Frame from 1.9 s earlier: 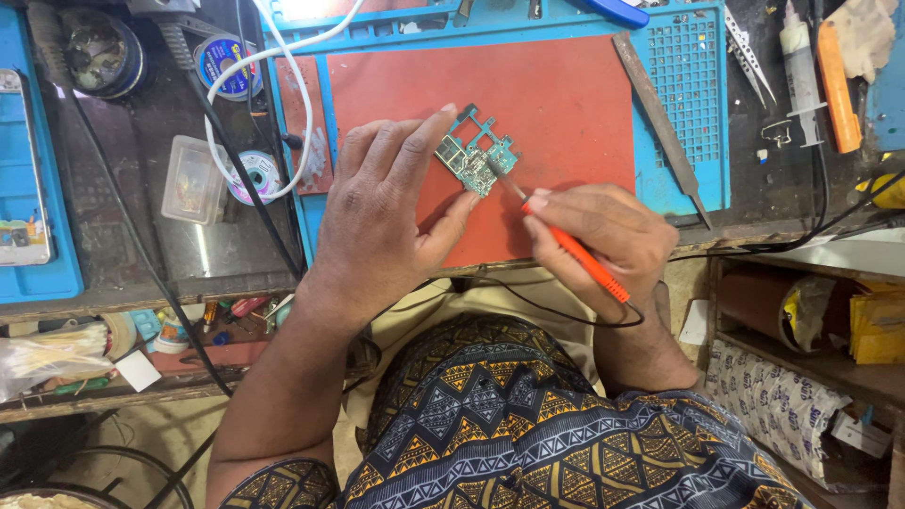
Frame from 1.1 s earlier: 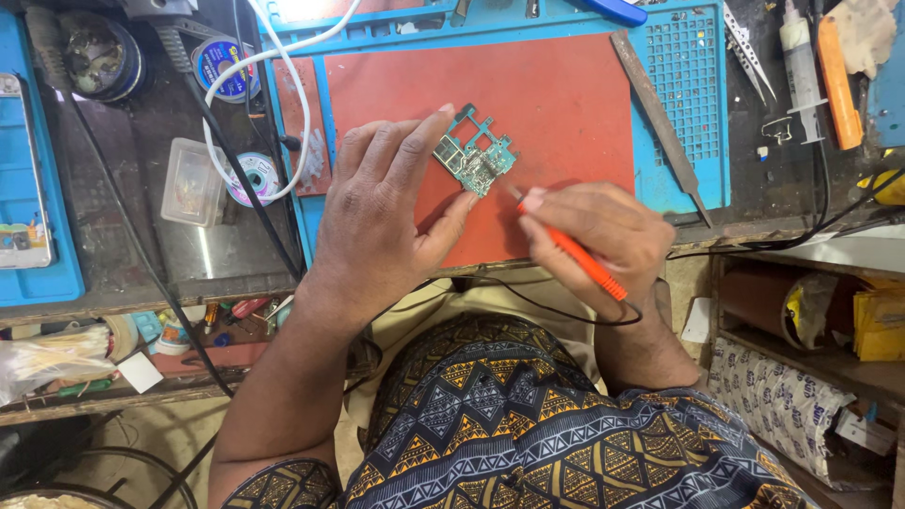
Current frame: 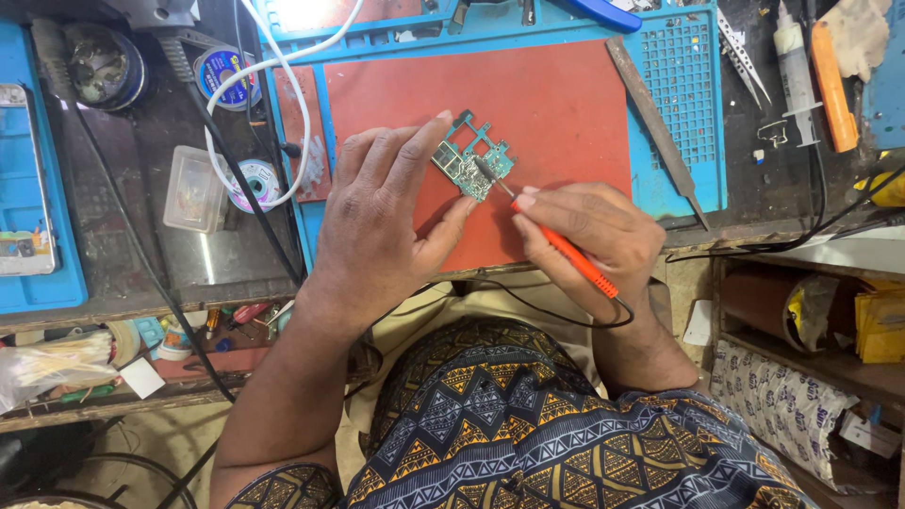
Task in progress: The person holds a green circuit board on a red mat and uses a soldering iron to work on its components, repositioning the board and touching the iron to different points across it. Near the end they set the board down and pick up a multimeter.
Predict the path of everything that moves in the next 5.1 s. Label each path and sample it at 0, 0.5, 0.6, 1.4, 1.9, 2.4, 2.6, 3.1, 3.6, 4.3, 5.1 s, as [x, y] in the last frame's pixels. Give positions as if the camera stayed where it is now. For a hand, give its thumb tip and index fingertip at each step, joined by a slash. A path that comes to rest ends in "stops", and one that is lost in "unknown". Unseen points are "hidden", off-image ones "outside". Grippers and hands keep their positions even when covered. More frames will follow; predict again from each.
orange-handled soldering iron: [554, 240] [550, 244] [549, 244] [617, 243] [558, 256] [570, 240] [566, 240] [555, 243] [560, 237] [568, 233] [573, 233]
right hand: [519, 226]/[522, 203] [518, 224]/[521, 199] [517, 224]/[520, 200] [587, 218]/[585, 191] [527, 233]/[530, 208] [532, 228]/[536, 201] [531, 226]/[531, 198] [525, 226]/[528, 198] [527, 222]/[530, 194] [530, 221]/[534, 192] [532, 216]/[535, 195]

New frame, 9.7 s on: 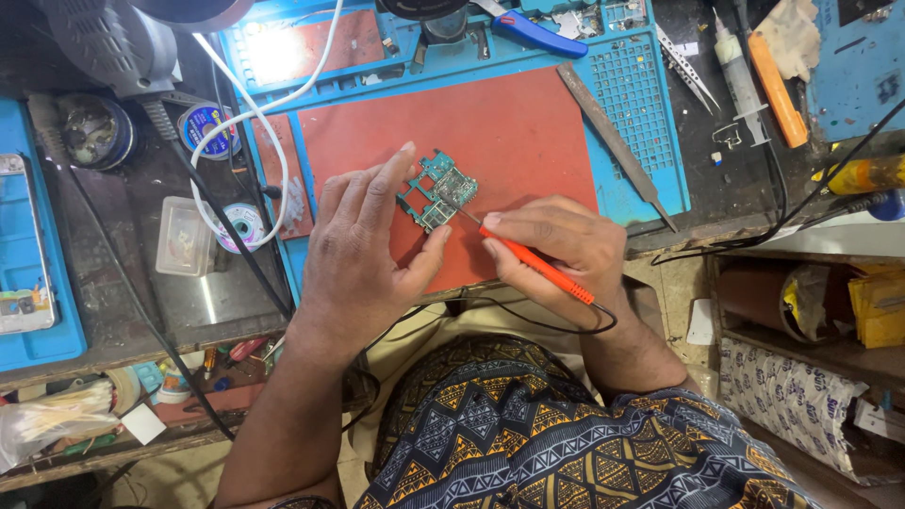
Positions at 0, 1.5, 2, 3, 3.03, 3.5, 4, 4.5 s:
green circuit board: [437, 191] [451, 205] [453, 197] [441, 202] [441, 202] [451, 197] [448, 198] [441, 202]
orange-handled soldering iron: [525, 256] [546, 250] [537, 254] [508, 263] [510, 263] [520, 258] [519, 257] [506, 266]
left hand: [440, 234]/[409, 144] [449, 246]/[413, 132] [456, 244]/[390, 128] [445, 250]/[379, 139] [443, 249]/[379, 140] [459, 247]/[388, 139] [454, 245]/[382, 140] [449, 250]/[381, 145]
right hand: [499, 236]/[499, 212] [513, 233]/[517, 208] [504, 233]/[506, 211] [484, 244]/[482, 224] [484, 245]/[483, 225] [488, 240]/[490, 221] [486, 245]/[485, 227] [478, 248]/[477, 229]

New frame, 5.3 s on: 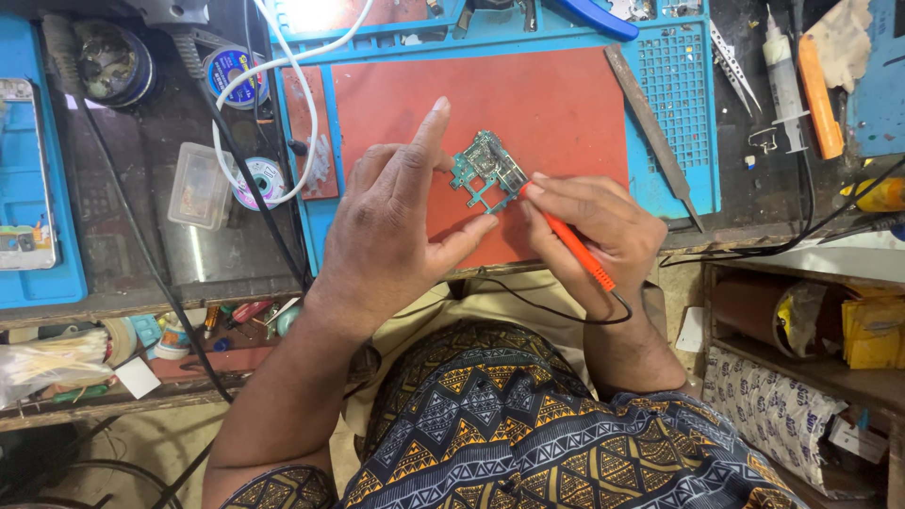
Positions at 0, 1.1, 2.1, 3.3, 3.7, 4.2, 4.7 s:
orange-handled soldering iron: [560, 229] [552, 229] [550, 233] [548, 238] [549, 233] [544, 240] [557, 228]

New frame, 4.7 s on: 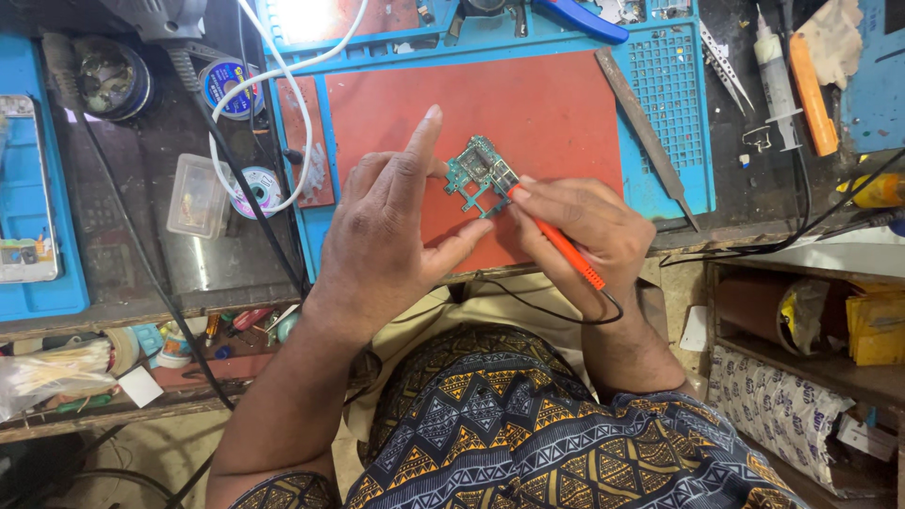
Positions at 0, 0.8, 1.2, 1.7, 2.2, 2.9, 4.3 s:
orange-handled soldering iron: [549, 230] [546, 236] [538, 240] [538, 236] [534, 243] [536, 245] [591, 243]
left hand: [483, 230]/[429, 108] [483, 227]/[432, 107] [482, 228]/[430, 108] [482, 229]/[429, 108] [483, 231]/[428, 108] [482, 230]/[428, 109] [451, 227]/[449, 97]
right hand: [514, 222]/[514, 198] [515, 218]/[517, 193] [510, 221]/[511, 196] [510, 223]/[510, 198] [509, 221]/[510, 198] [508, 230]/[509, 204] [561, 235]/[569, 213]

